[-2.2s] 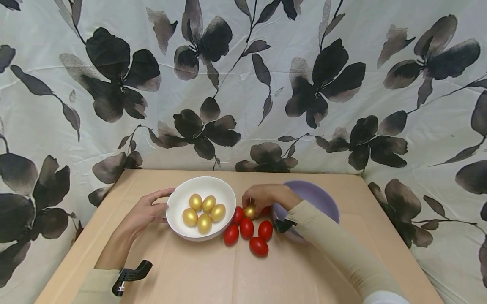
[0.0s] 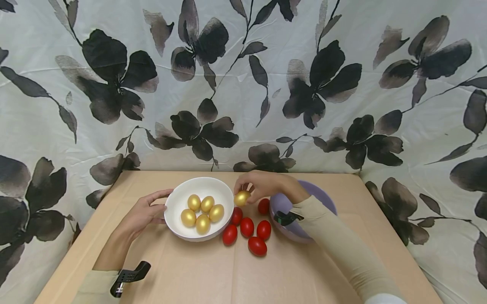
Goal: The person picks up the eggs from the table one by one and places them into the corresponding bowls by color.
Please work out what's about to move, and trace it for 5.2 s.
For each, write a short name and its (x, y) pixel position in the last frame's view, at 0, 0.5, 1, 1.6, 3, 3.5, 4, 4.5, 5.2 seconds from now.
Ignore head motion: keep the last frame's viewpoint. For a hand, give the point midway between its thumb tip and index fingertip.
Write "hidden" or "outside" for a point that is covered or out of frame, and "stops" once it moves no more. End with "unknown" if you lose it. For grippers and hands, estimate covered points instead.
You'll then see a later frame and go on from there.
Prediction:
gold egg: (242, 198) (234, 199) (227, 201) (221, 206) (216, 215) (214, 223) stops
left hand: (167, 200) (167, 201) (167, 201) (166, 200) (166, 201) (167, 201) (166, 201) (166, 201) (163, 190)
right hand: (240, 201) (232, 202) (225, 205) (219, 209) (214, 218) (213, 217) (218, 207) (224, 200) (246, 191)

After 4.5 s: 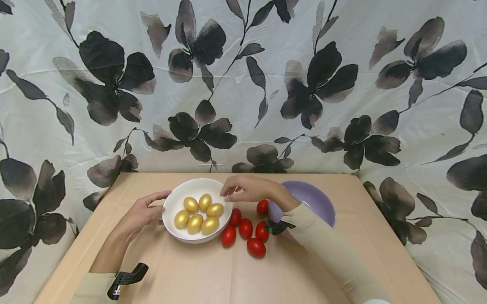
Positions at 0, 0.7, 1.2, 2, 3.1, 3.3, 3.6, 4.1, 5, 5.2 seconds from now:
left hand: (165, 202) (162, 191) (170, 188) (190, 193) (214, 209) (219, 211) (226, 215) (239, 225) (251, 241) (252, 245)
right hand: (222, 200) (245, 191) (270, 181) (308, 183) (321, 192) stops

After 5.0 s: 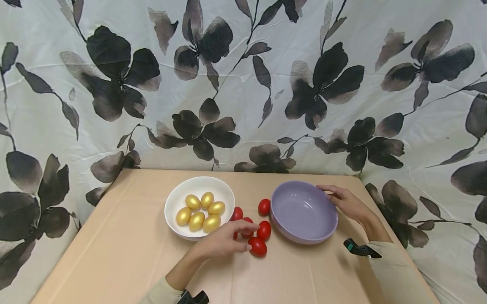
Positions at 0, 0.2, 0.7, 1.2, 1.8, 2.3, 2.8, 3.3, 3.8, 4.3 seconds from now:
red egg: (258, 247) (258, 247) (256, 249) (257, 256) (258, 256) (262, 249) (267, 238) (275, 228) (282, 219) (288, 213)
left hand: (253, 240) (254, 244) (255, 249) (260, 254) (260, 256) (263, 251) (269, 240) (276, 230) (283, 219) (289, 214)

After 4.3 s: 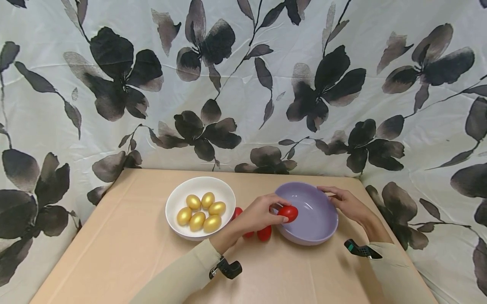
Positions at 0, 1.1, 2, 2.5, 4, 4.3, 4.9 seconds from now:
red egg: (288, 214) (294, 211) (296, 207) (297, 211) (291, 207) stops
left hand: (289, 214) (296, 211) (299, 209) (299, 213) (269, 197) (270, 202) (269, 204)

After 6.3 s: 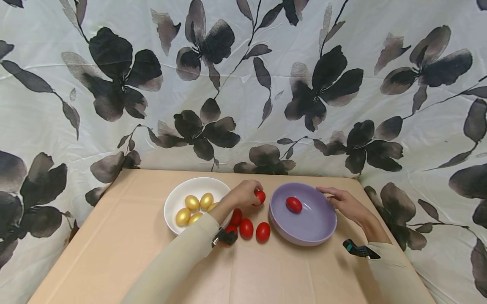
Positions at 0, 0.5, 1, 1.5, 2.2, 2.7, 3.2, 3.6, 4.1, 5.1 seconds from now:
red egg: (259, 197) (258, 195) (259, 196) (264, 195) (272, 197) (279, 199) (282, 201) (286, 203) (289, 205) (293, 211)
left hand: (260, 197) (259, 195) (260, 195) (267, 195) (275, 198) (282, 201) (285, 204) (289, 206) (292, 207) (296, 213)

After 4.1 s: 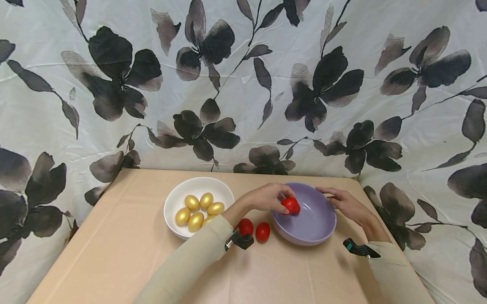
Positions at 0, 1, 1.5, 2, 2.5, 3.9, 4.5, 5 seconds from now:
red egg: (289, 205) (293, 211) (294, 215) (293, 217) stops
left hand: (291, 207) (295, 214) (297, 218) (296, 220) (295, 222) (274, 196) (261, 205) (259, 220)

